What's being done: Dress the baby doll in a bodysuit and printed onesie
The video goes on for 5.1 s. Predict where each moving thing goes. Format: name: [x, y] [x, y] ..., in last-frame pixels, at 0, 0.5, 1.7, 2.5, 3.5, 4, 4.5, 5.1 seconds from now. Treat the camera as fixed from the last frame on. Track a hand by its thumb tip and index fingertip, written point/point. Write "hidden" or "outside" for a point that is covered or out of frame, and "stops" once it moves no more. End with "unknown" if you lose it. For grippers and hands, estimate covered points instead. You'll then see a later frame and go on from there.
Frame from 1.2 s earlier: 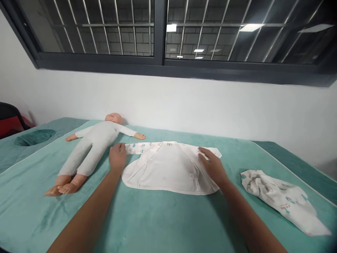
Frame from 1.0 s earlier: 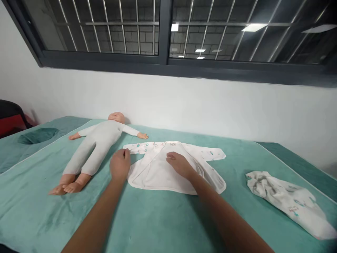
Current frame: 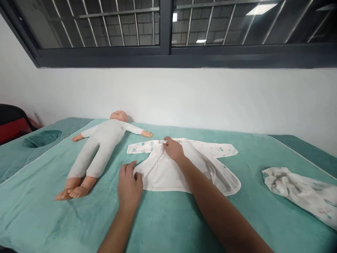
baby doll: [105, 136] [105, 136] [105, 136] [105, 136] [105, 136] [105, 134] [121, 131] [185, 151]
left hand: [136, 172]/[137, 162] [154, 176]/[154, 166] [153, 174]/[153, 165] [151, 171]/[152, 168] [103, 144]/[101, 138] [92, 133]/[98, 137] [111, 133]/[119, 134] [180, 154]/[179, 151]
right hand: [165, 144]/[164, 141] [170, 152]/[169, 145] [175, 154]/[180, 145] [164, 144]/[169, 137] [166, 129]/[166, 128] [117, 117]/[122, 123] [128, 111]/[133, 117] [180, 126]/[180, 126]

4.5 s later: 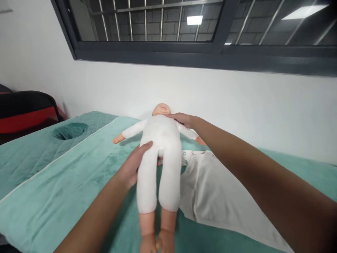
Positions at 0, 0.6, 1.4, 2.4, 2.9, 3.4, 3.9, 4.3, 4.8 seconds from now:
baby doll: [161, 139] [249, 181] [243, 170] [247, 169] [238, 176] [234, 182] [237, 184] [237, 187] [231, 185]
white printed baby shirt: [216, 190] [216, 190] [213, 194] [220, 191] [219, 186] [215, 180] [240, 185] [235, 171] [226, 181]
left hand: [154, 143]/[158, 142] [249, 188]/[235, 178] [206, 173]/[210, 167] [204, 155]/[203, 156] [202, 153]/[200, 161] [223, 148]/[221, 154] [223, 153]/[218, 158] [255, 170]/[258, 161] [259, 174]/[254, 175]
right hand: [166, 116]/[167, 122] [231, 142]/[224, 141] [191, 155]/[193, 154] [203, 155]/[200, 153] [244, 147]/[235, 154] [234, 148]/[224, 153] [235, 146]/[226, 154] [233, 146]/[227, 157] [248, 154]/[244, 164]

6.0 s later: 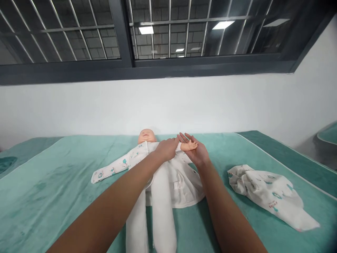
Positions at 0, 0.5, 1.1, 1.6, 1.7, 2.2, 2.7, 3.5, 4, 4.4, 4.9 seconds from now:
baby doll: [154, 172] [142, 169] [149, 166] [147, 176] stops
white printed baby shirt: [171, 176] [168, 176] [174, 170] [149, 165] [149, 165] [128, 174] stops
white printed baby pants: [270, 193] [270, 193] [270, 193] [270, 193] [270, 193] [270, 193] [249, 179] [158, 208] [119, 234] outside outside
left hand: [175, 150]/[179, 145] [161, 149]/[168, 148] [172, 145]/[174, 142] [143, 141]/[147, 143] [145, 141]/[146, 139] [122, 182]/[128, 177] [120, 200]/[129, 190] [94, 246]/[106, 233] unknown
right hand: [189, 135]/[182, 136] [180, 147]/[181, 151] [173, 139]/[171, 139] [150, 173]/[145, 172] [146, 176]/[144, 178] [158, 182]/[154, 183] [253, 207]/[257, 207] outside/[146, 232] unknown

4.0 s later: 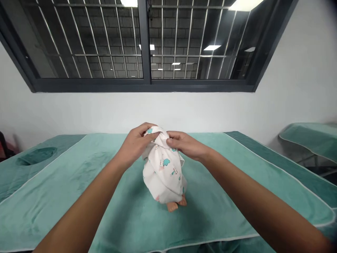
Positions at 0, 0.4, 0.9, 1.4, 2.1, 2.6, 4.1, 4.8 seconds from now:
white printed baby pants: [164, 167] [168, 177] [172, 181] [163, 169] [166, 178] [169, 179] [172, 212] [177, 204]
left hand: [160, 132]/[162, 132] [147, 126]/[149, 123] [171, 145]/[171, 136] [176, 153]/[174, 156] [170, 162]/[174, 154] [173, 165]/[178, 158] [187, 195]/[191, 197] [190, 181]/[193, 180]
right hand: [166, 140]/[164, 144] [166, 135]/[169, 148] [166, 118]/[172, 132] [174, 123]/[173, 130] [178, 133]/[168, 136] [179, 136]/[169, 141] [189, 200]/[183, 193] [193, 190]/[191, 179]

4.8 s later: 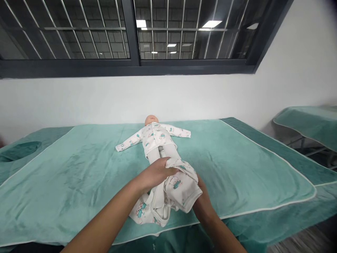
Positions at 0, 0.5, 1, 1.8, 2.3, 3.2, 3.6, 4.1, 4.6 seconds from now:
white printed baby pants: [167, 193] [167, 178] [162, 172] [157, 169] [151, 170] [153, 169] [152, 172] [152, 167] [152, 169]
left hand: [180, 170]/[185, 169] [173, 151]/[174, 149] [171, 145]/[166, 153] [165, 139]/[164, 146] [155, 142]/[156, 143] [156, 145]/[158, 144] [148, 140]/[155, 145] [151, 143]/[156, 145] [153, 147]/[156, 146]
right hand: [184, 178]/[183, 167] [180, 160]/[174, 152] [178, 151]/[177, 149] [164, 148]/[165, 149] [156, 160]/[164, 165] [157, 145]/[154, 144] [155, 167]/[150, 160] [152, 166]/[156, 165] [155, 149]/[154, 149]

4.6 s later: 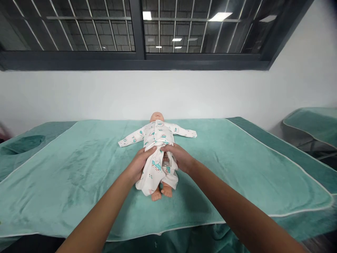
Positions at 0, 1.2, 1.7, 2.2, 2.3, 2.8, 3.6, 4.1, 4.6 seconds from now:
white printed baby pants: [157, 169] [158, 174] [155, 199] [156, 202] [155, 202] [155, 191] [158, 170] stops
left hand: [159, 147]/[162, 146] [153, 159]/[155, 157] [150, 198]/[148, 187] [149, 198]/[150, 192] [148, 198]/[148, 192] [143, 187]/[143, 181] [142, 153]/[143, 159] [155, 148]/[155, 143] [128, 148]/[127, 146]
right hand: [161, 149]/[159, 148] [155, 163]/[152, 162] [154, 184]/[158, 180] [155, 189]/[159, 182] [154, 189]/[159, 182] [152, 182]/[154, 179] [162, 156]/[164, 153] [161, 147]/[158, 144] [198, 146]/[200, 146]

